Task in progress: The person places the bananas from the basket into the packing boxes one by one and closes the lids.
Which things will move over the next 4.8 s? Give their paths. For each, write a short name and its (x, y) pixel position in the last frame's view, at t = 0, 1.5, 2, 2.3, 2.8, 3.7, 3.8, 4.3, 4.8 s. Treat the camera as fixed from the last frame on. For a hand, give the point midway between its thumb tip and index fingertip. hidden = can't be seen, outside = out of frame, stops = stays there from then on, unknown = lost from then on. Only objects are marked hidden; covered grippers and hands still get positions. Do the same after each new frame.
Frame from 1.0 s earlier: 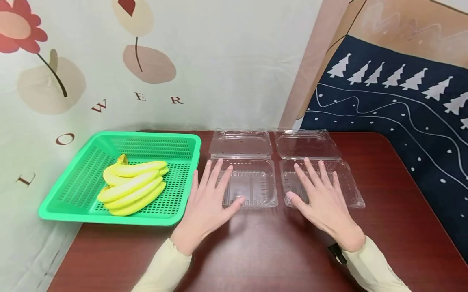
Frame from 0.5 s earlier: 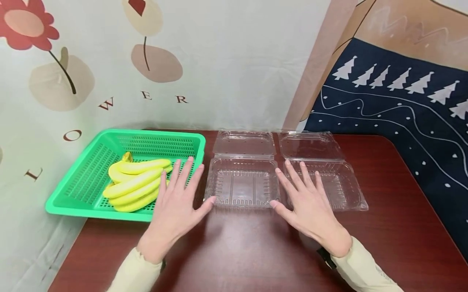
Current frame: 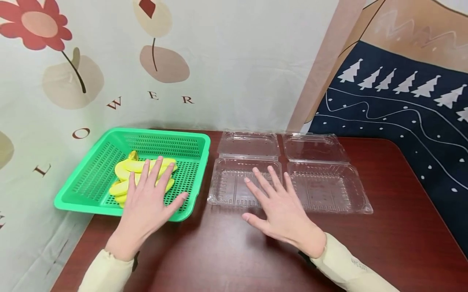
bunch of yellow bananas: (139, 190) (143, 187) (143, 187) (142, 185) (143, 178) (191, 170) (196, 170) (228, 177) (251, 180)
left hand: (172, 180) (141, 185) (138, 185) (135, 184) (133, 178) (183, 172) (189, 172) (220, 179) (243, 182)
right hand: (237, 197) (177, 219) (177, 219) (177, 220) (189, 220) (258, 193) (262, 194) (270, 196) (270, 195)

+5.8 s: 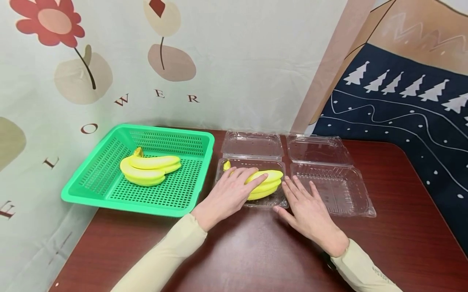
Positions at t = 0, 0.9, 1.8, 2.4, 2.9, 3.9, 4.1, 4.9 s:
bunch of yellow bananas: (255, 183) (256, 187) (258, 190) (259, 190) (260, 195) stops
left hand: (250, 184) (251, 186) (259, 191) (259, 191) (250, 175) (242, 168) (244, 168) (237, 149)
right hand: (273, 196) (274, 197) (276, 200) (276, 201) (278, 193) (278, 195) (280, 197) (281, 160)

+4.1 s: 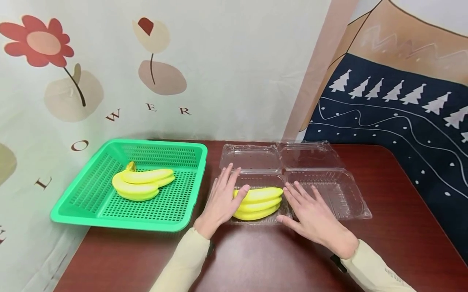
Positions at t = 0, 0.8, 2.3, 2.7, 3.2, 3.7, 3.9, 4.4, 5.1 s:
clear plastic clamshell box: (252, 185) (252, 185) (255, 181) (254, 179) (254, 179) (253, 184) (253, 186) (252, 190) (253, 199)
left hand: (237, 176) (230, 158) (220, 153) (217, 152) (214, 150) (211, 152) (209, 154) (206, 161) (206, 173)
right hand: (275, 203) (274, 166) (275, 156) (281, 152) (286, 149) (290, 151) (291, 153) (290, 162) (291, 177)

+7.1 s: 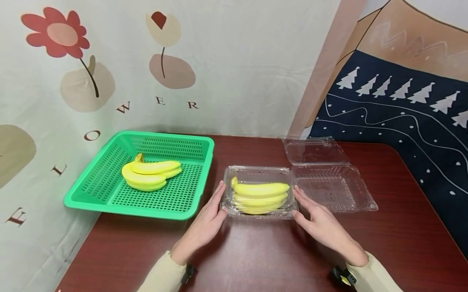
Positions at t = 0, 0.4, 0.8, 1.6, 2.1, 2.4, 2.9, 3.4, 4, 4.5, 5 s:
right hand: (286, 201) (284, 196) (283, 191) (288, 187) (285, 192) (285, 192) (285, 195) stops

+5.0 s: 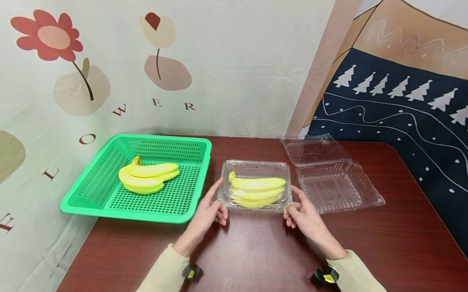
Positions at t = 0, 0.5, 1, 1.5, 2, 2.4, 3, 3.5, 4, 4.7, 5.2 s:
clear plastic clamshell box: (256, 187) (256, 187) (257, 187) (256, 186) (256, 186) (256, 184) (256, 177) stops
left hand: (215, 191) (216, 192) (216, 191) (216, 191) (219, 192) (220, 187) (222, 177) (223, 175) (229, 184) (199, 183) (174, 180)
right hand: (282, 198) (283, 197) (283, 197) (283, 194) (280, 193) (278, 191) (278, 181) (277, 179) (274, 183) (247, 191) (217, 200)

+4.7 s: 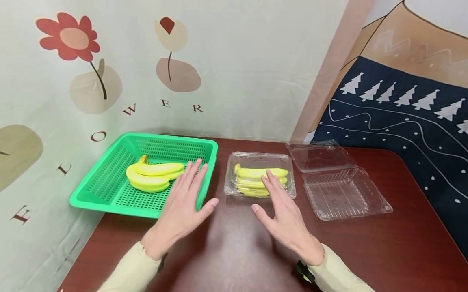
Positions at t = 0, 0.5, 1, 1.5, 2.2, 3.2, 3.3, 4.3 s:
bunch of yellow bananas: (152, 175) (152, 175) (152, 175) (152, 175) (155, 174) (157, 171) (159, 169) (188, 159)
left hand: (205, 183) (181, 179) (164, 174) (155, 169) (154, 176) (152, 173) (155, 172) (184, 163)
right hand: (252, 192) (222, 200) (201, 208) (193, 215) unknown

